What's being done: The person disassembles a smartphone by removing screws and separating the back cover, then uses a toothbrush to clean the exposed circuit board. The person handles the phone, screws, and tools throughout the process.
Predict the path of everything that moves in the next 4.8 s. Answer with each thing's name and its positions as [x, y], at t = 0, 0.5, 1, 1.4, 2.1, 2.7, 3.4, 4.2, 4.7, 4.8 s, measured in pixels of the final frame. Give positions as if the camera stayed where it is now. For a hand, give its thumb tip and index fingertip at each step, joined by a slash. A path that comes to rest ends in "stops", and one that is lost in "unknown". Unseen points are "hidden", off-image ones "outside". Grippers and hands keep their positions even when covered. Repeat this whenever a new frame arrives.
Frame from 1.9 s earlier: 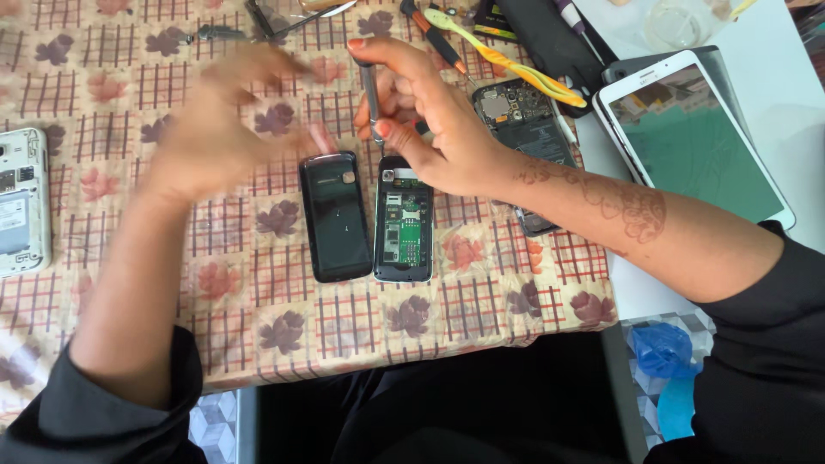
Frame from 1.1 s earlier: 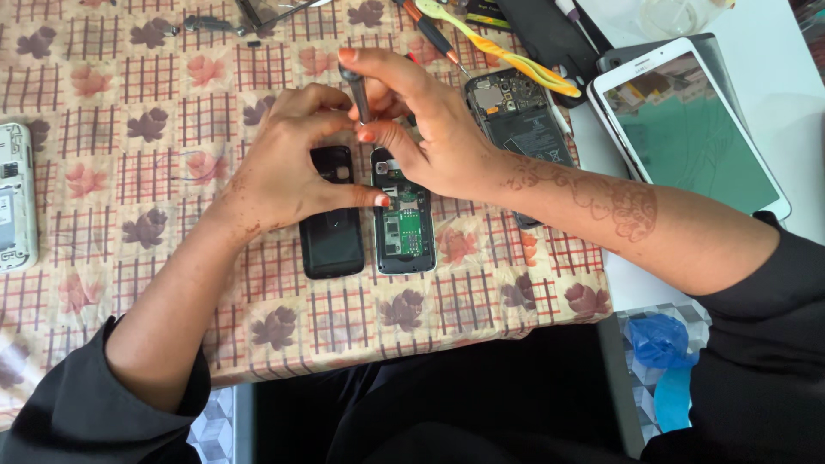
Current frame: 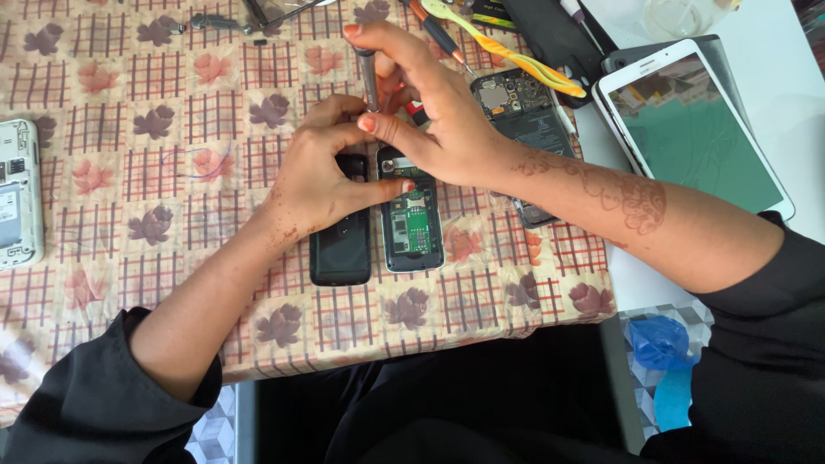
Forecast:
silver precision screwdriver: [370, 85] [366, 103] [371, 89] [362, 103] [357, 104] [374, 69] [423, 115] [434, 130] stops
small phone body with green circuit board: [410, 209] [413, 212] [413, 211] [408, 212] [408, 211] [410, 208] [393, 196] [382, 178] [367, 131] [367, 131]
left hand: [399, 191]/[385, 141] [398, 191]/[390, 141] [398, 190]/[374, 129] [395, 193]/[372, 130] [391, 191]/[367, 136] [398, 191]/[365, 143] [334, 152]/[323, 135] [344, 153]/[322, 114] [398, 190]/[339, 111] [398, 188]/[340, 105]
right hand: [366, 123]/[359, 40] [366, 137]/[360, 68] [370, 122]/[369, 42] [365, 127]/[345, 55] [366, 124]/[342, 68] [384, 107]/[390, 4] [399, 179]/[409, 141] [410, 236]/[398, 200] [389, 159]/[397, 135] [387, 156]/[396, 134]

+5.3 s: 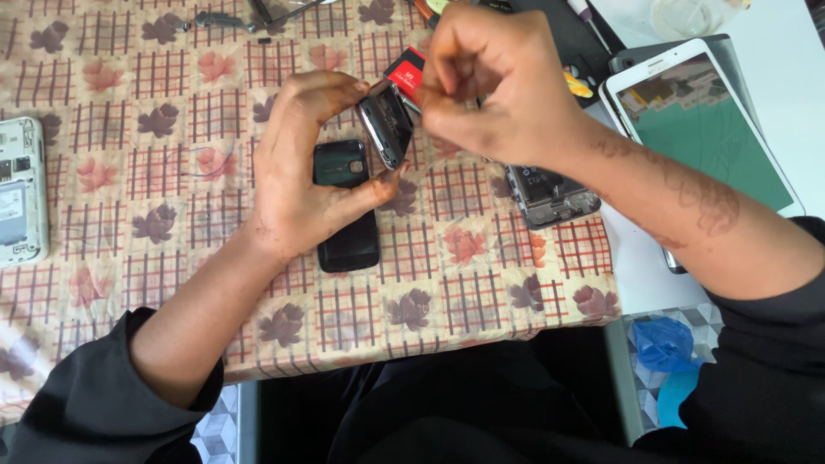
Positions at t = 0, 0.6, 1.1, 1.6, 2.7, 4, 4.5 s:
small phone body with green circuit board: [387, 125] [376, 105] [370, 103] [366, 101] [376, 92] [375, 93] [375, 101]
left hand: [401, 173]/[353, 94] [390, 153]/[341, 70] [387, 148]/[340, 66] [400, 154]/[330, 60] [367, 135]/[335, 47] [379, 147]/[364, 58] [375, 154]/[351, 63]
right hand: [418, 110]/[447, 92] [404, 133]/[406, 108] [420, 118]/[430, 128] [416, 122]/[419, 130] [405, 133]/[401, 112] [432, 130]/[427, 130] [432, 125]/[415, 129]

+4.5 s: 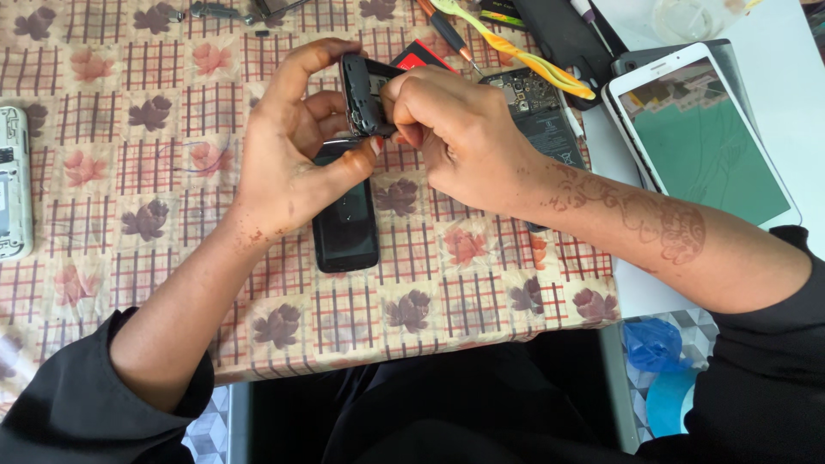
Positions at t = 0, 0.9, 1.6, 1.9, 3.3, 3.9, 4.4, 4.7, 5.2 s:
small phone body with green circuit board: [374, 95] [378, 104] [384, 101] [384, 98] [352, 122] [333, 126] [342, 105] [351, 86] [389, 31]
black phone back cover: [344, 206] [344, 206] [344, 206] [344, 206] [344, 206] [344, 206] [344, 206] [344, 206] [315, 181]
black plastic phone midframe: hidden hidden hidden hidden [410, 212] [438, 223] stops
left hand: [373, 150]/[350, 55] [350, 140]/[351, 61] [356, 133]/[354, 71] [356, 131]/[353, 63] [322, 126]/[328, 95] [312, 115]/[316, 90] [315, 93]/[308, 58] [314, 93]/[297, 41] [341, 164]/[295, 94]
right hand: [432, 122]/[415, 125] [421, 140]/[408, 141] [426, 137]/[415, 137] [434, 129]/[424, 128] [434, 170]/[431, 154] [463, 163]/[407, 138] [407, 123]/[397, 63] [414, 98]/[405, 47] [459, 22]/[452, 14]

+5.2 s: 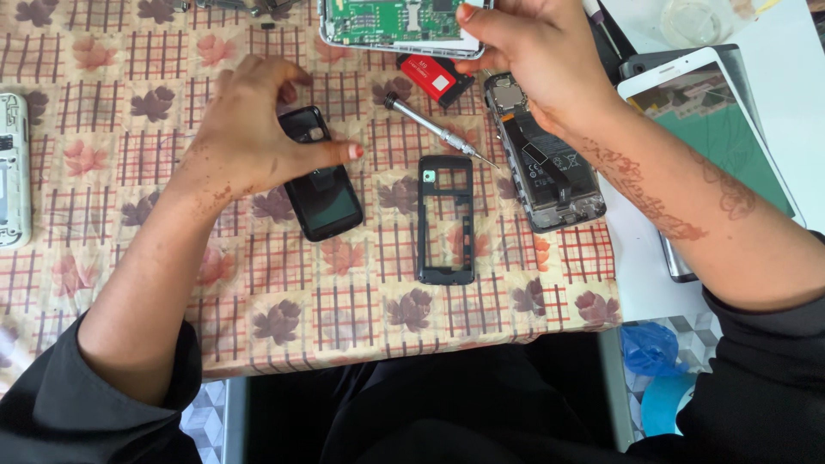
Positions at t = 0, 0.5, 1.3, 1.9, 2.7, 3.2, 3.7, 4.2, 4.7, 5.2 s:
silver precision screwdriver: [438, 130] [438, 130] [421, 103] [491, 59] [461, 84] [432, 106] [432, 68] [444, 65] [436, 76] [434, 61]
small phone body with green circuit board: [400, 22] [398, 33] [265, 24] [300, 53] [309, 60] stops
black phone back cover: [318, 175] [283, 191] [283, 191] [283, 191] [291, 202] [294, 224] stops
black plastic phone midframe: [446, 220] [446, 220] [446, 220] [446, 220] [446, 220] [390, 199] [364, 150] [368, 149] [351, 145] [352, 131]
left hand: [344, 159]/[299, 86] [316, 89]/[283, 43] [256, 43]/[249, 6] [284, 71]/[274, 16] [308, 144]/[297, 113] [384, 185]/[382, 128] [363, 135]/[354, 79] [369, 147]/[353, 85] [373, 148]/[378, 106] [367, 156]/[392, 143]
right hand: [469, 16]/[462, 8] [466, 10]/[455, 1] [441, 108]/[425, 74] [478, 110]/[478, 34] [438, 140]/[427, 82] [417, 164]/[408, 105] [418, 94]/[407, 92] [417, 97]/[412, 103] [416, 110]/[407, 100] [417, 87]/[413, 85]

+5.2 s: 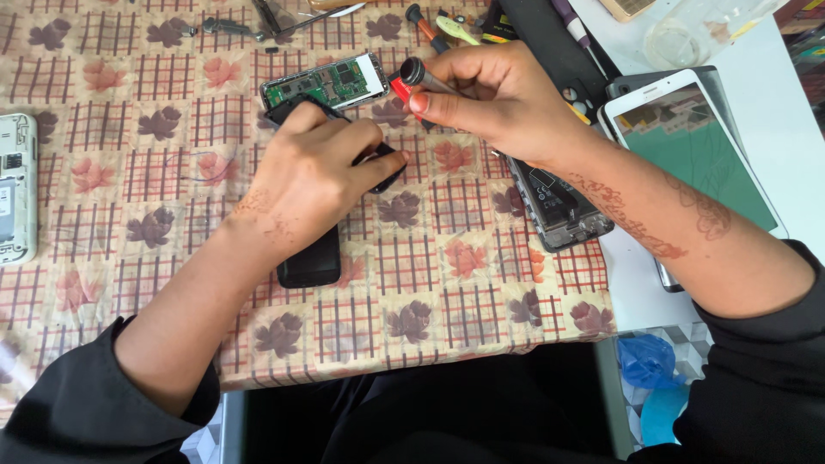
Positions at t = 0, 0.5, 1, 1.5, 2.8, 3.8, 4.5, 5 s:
silver precision screwdriver: [438, 85] [437, 183] [423, 146] [449, 87] [411, 151] [429, 154] [427, 162] [430, 162]
black plastic phone midframe: [358, 148] [357, 130] [357, 197] [364, 221] [430, 224] stops
left hand: [372, 171]/[396, 159] [361, 145]/[369, 111] [351, 154]/[366, 123] [378, 180]/[388, 166] [370, 183]/[375, 164] [315, 246]/[316, 228] [312, 231]/[318, 212] [319, 250]/[322, 209]
right hand: [421, 108]/[417, 106] [439, 224]/[423, 199] [437, 164]/[425, 149] [430, 105]/[439, 89] [403, 162]/[388, 147] [412, 193]/[410, 151] [423, 194]/[414, 159] [423, 193]/[415, 160]

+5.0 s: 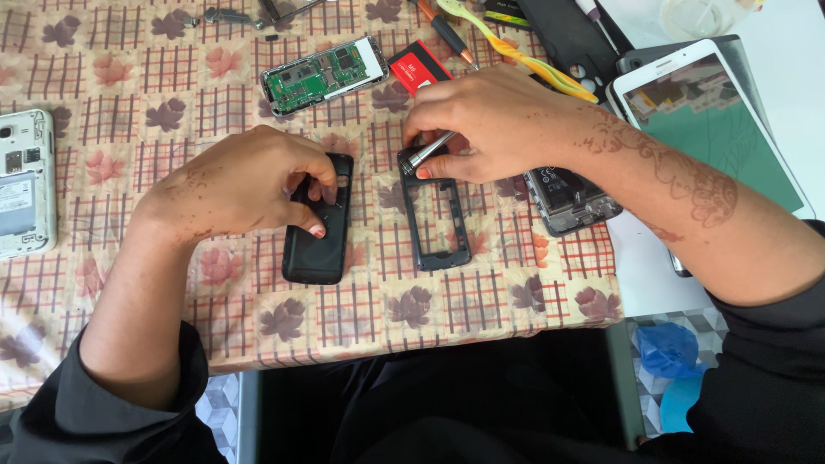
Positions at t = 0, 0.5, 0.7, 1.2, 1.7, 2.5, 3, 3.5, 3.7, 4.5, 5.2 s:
silver precision screwdriver: [434, 147] [431, 148] [430, 148] [433, 149] [434, 139] [429, 35] [456, 127] [431, 136] [425, 141] [403, 166] [419, 172]
black phone back cover: [318, 219] [318, 219] [318, 219] [319, 217] [294, 210] [290, 226] stops
black plastic phone midframe: [434, 210] [434, 210] [434, 210] [434, 210] [421, 211] [381, 167] [368, 154] [367, 153] [366, 153] [367, 148] [367, 204]
left hand: [324, 239]/[326, 199] [331, 234]/[336, 204] [327, 233]/[329, 207] [307, 171]/[301, 136] [277, 161]/[293, 132] [362, 165]/[367, 102] [351, 139]/[348, 107] [354, 145]/[346, 101] [354, 144]/[350, 97] [352, 137]/[350, 99] [384, 168]/[387, 133]
right hand: [428, 179]/[419, 145] [425, 180]/[417, 144] [426, 180]/[417, 144] [430, 171]/[418, 145] [422, 167]/[410, 141] [416, 54]/[435, 52] [454, 142]/[488, 104] [428, 165]/[459, 131] [423, 159]/[453, 143] [456, 218]/[426, 161] [446, 196]/[419, 140]

